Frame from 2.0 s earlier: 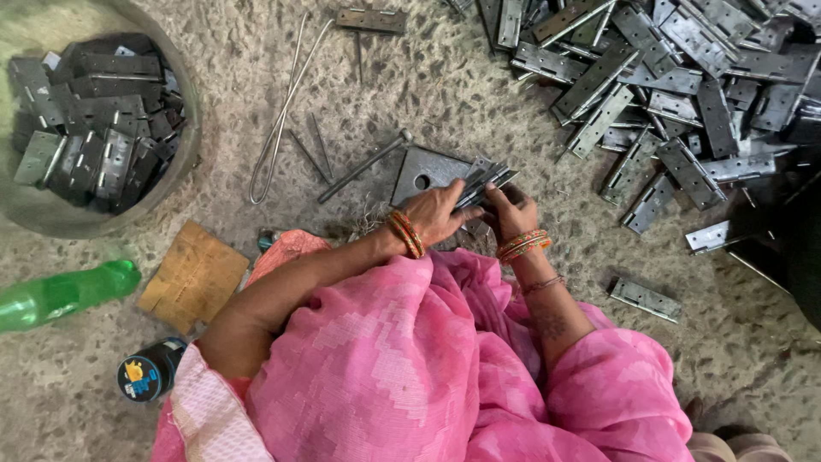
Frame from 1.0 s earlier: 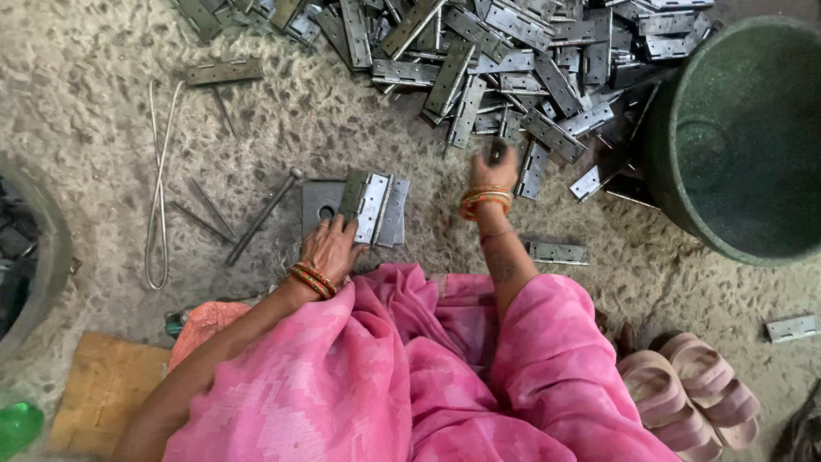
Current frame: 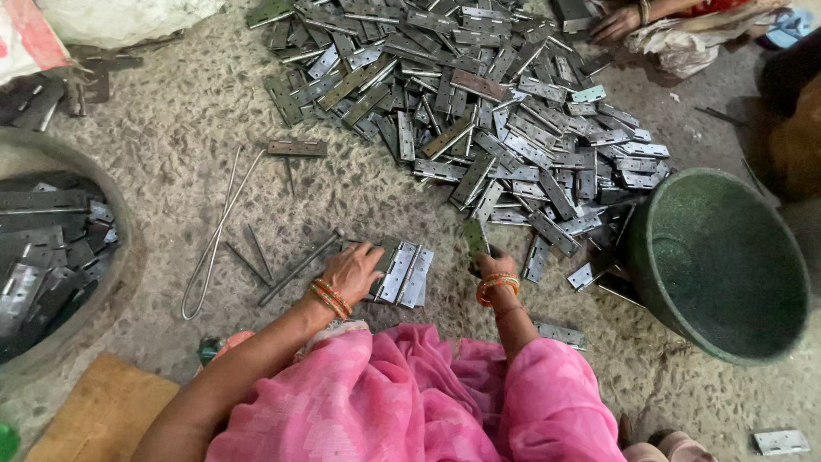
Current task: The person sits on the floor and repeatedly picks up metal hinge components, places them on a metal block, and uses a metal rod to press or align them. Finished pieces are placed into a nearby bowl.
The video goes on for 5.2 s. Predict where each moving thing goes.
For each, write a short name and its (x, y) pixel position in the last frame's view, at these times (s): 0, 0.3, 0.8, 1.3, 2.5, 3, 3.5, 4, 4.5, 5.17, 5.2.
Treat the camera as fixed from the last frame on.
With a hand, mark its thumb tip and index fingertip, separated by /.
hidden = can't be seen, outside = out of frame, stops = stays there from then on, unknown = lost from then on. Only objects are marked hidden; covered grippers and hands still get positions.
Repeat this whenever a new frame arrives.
olive-grey metal hinge: (476, 239) (413, 270) (368, 202) (356, 248) (351, 150) (357, 230) (350, 243) (412, 264) (426, 253) (426, 260) (426, 260)
left hand: (380, 275)/(380, 251) (378, 276)/(393, 250) (369, 221)/(361, 225) (349, 279)/(339, 270) (353, 198)/(338, 181) (354, 246)/(348, 244) (346, 278)/(334, 261) (397, 294)/(387, 283) (414, 280)/(405, 257) (403, 272)/(394, 245) (401, 269)/(392, 244)
right hand: (476, 249)/(475, 244) (430, 264)/(418, 262) (437, 252)/(425, 253) (417, 270)/(411, 267) (406, 271)/(408, 258) (396, 291)/(402, 269) (404, 280)/(409, 262) (417, 258)/(407, 261) (434, 255)/(417, 261) (438, 255)/(426, 270) (438, 255)/(427, 271)

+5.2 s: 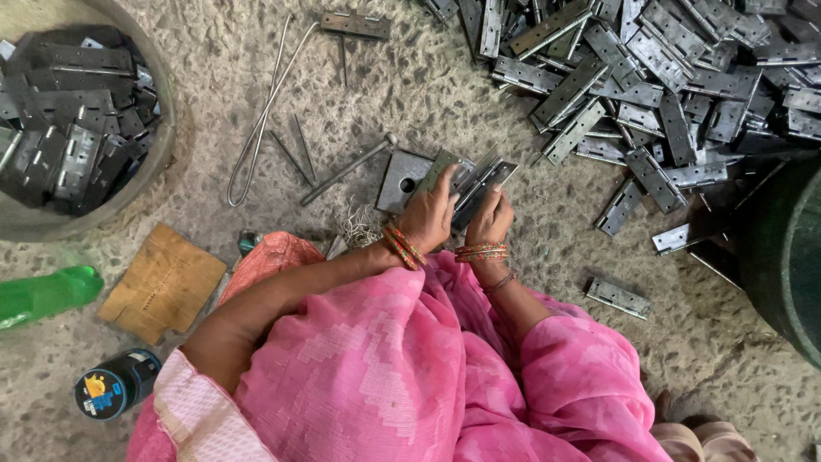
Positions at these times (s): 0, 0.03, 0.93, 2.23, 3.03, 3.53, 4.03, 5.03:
stack of metal hinges: (473, 191) (473, 191) (473, 191) (473, 191) (469, 203) (481, 202) (448, 206) (481, 198)
olive-grey metal hinge: (484, 191) (483, 191) (444, 46) (395, 163) (445, 186) (443, 188) (441, 184) hidden
left hand: (454, 198)/(450, 164) (452, 194)/(449, 162) (416, 93)/(414, 77) (386, 176)/(373, 173) (435, 218)/(440, 193) (423, 206)/(422, 178) (435, 188)/(422, 168) (461, 213)/(461, 185)
right hand: (499, 184)/(482, 198) (500, 183)/(483, 200) (449, 205)/(460, 181) (450, 214)/(458, 190) (473, 195)/(481, 193) (496, 193)/(502, 195) (463, 184)/(464, 177) (476, 186)/(491, 199)

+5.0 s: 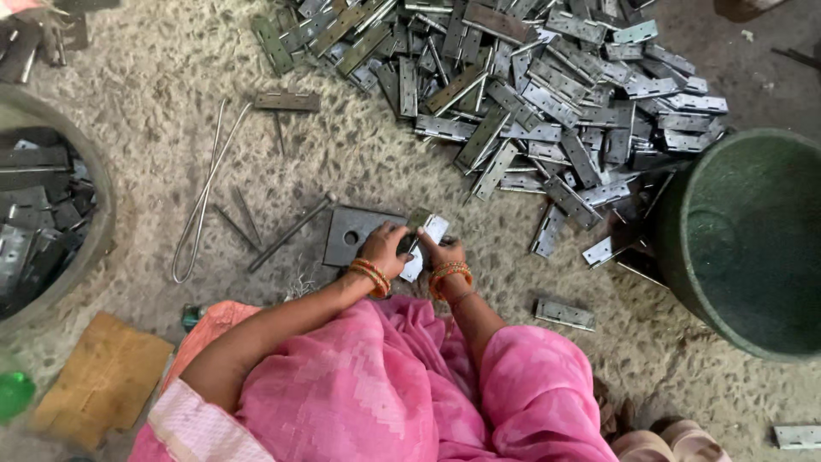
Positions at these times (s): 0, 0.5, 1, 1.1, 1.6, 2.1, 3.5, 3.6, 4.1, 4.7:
metal rod with a head: (290, 234) (290, 234) (290, 234) (290, 234) (290, 234) (297, 222) (241, 174) (112, 164) (362, 251) (364, 260)
stack of metal hinges: (421, 241) (431, 236) (411, 220) (401, 231) (389, 234) (398, 221) (400, 222) (399, 223) (406, 227) (396, 231)
left hand: (410, 257)/(405, 231) (418, 259)/(409, 220) (397, 238)/(389, 208) (385, 243)/(385, 215) (370, 249)/(375, 226) (293, 237)/(297, 220) (292, 193)/(292, 181) (258, 197)/(253, 171) (373, 249)/(367, 247) (363, 267)/(357, 256)
right hand: (420, 231)/(438, 240) (418, 235)/(431, 234) (393, 232)/(411, 217) (385, 241)/(403, 221) (371, 254)/(385, 213) (384, 230)/(388, 208) (384, 230)/(391, 205) (384, 230)/(391, 206) (388, 232)/(395, 211) (383, 239)/(392, 213)

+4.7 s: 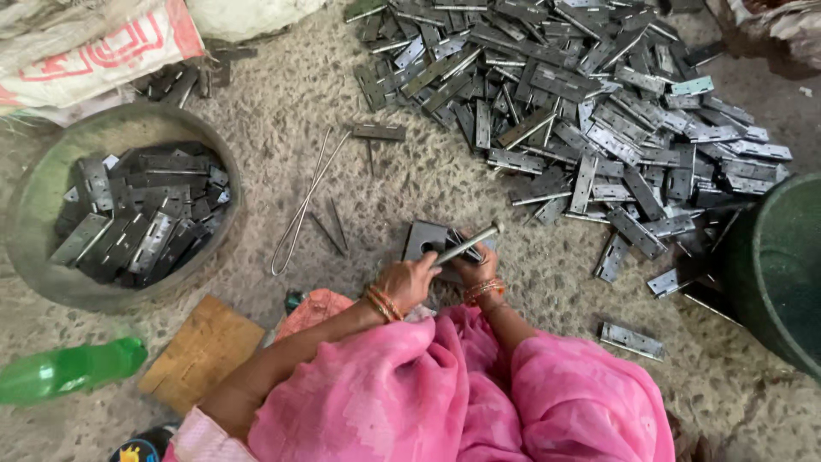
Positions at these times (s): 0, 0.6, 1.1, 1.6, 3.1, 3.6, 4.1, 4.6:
metal rod with a head: (462, 246) (445, 208) (470, 129) (457, 244) (443, 237) (451, 257) (422, 186) (377, 223)
left hand: (440, 271)/(434, 262) (420, 240)/(421, 222) (417, 213)/(422, 205) (436, 270)/(424, 267) (422, 263)/(410, 262) (419, 284)/(407, 279) (405, 216)/(400, 222) (361, 236)/(359, 235)
right hand: (451, 254)/(460, 231) (450, 248)/(457, 233) (452, 252)/(458, 229) (454, 252)/(461, 230) (447, 248)/(454, 233) (446, 243)/(454, 228) (448, 243)/(456, 228) (463, 242)/(466, 234)

